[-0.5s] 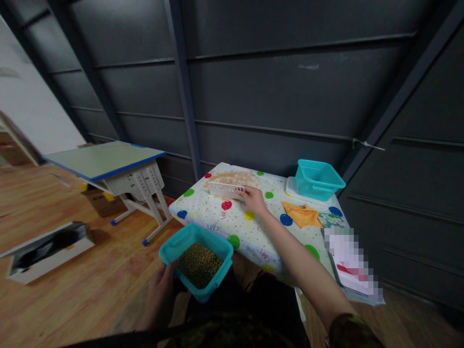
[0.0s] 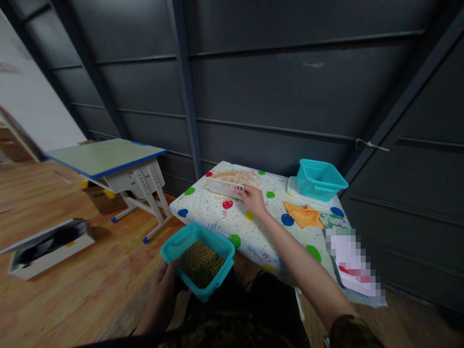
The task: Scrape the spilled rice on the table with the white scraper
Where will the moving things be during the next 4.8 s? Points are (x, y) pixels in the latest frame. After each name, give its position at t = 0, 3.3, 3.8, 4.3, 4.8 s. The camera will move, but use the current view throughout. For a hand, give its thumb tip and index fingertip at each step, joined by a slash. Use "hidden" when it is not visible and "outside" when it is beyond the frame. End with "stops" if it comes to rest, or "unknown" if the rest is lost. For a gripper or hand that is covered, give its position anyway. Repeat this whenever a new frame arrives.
white slotted scraper: (224, 189) (225, 210) (220, 216) (216, 218) (209, 227)
right hand: (236, 190)/(243, 198) (234, 212)/(240, 223) (228, 217)/(233, 231) (226, 224)/(227, 240) (220, 230)/(225, 249)

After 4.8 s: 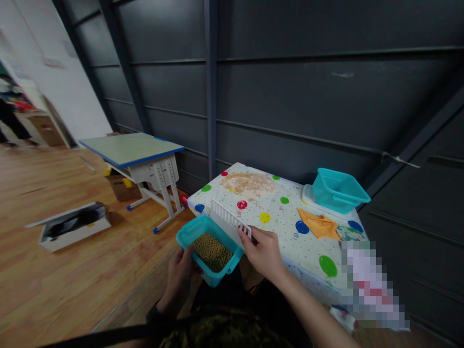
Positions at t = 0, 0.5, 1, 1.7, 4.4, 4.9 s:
white slotted scraper: (228, 224) (275, 185) (266, 194) (263, 196) (256, 207) (261, 218)
teal plastic tub with grains: (210, 248) (209, 251) (210, 255) (211, 256) hidden (228, 258)
right hand: (240, 228)/(242, 248) (282, 185)/(287, 198) (276, 194)/(283, 205) (274, 195)/(281, 206) (266, 208)/(276, 222) (272, 220)/(283, 238)

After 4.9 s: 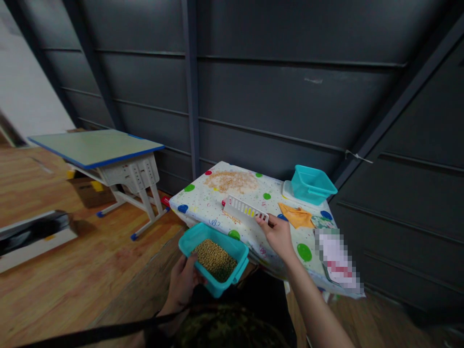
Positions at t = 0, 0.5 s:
white slotted scraper: (244, 214) (253, 225)
right hand: (254, 214)/(265, 231) (264, 230)/(267, 249)

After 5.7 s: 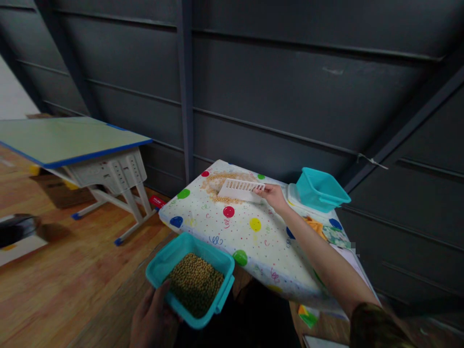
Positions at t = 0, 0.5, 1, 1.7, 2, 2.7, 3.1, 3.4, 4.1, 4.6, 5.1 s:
white slotted scraper: (240, 189) (236, 195) (240, 203) (239, 214) (243, 219) (266, 224) (266, 231) (261, 232) (251, 242) (247, 232) (241, 230)
right hand: (250, 188)/(254, 192) (247, 195)/(252, 201) (253, 203)/(258, 210) (258, 218)/(257, 223) (260, 222)/(260, 227) (285, 231)/(290, 246) (282, 236)/(287, 251) (275, 237)/(282, 253) (266, 249)/(267, 262) (262, 240)/(262, 253) (256, 237)/(261, 252)

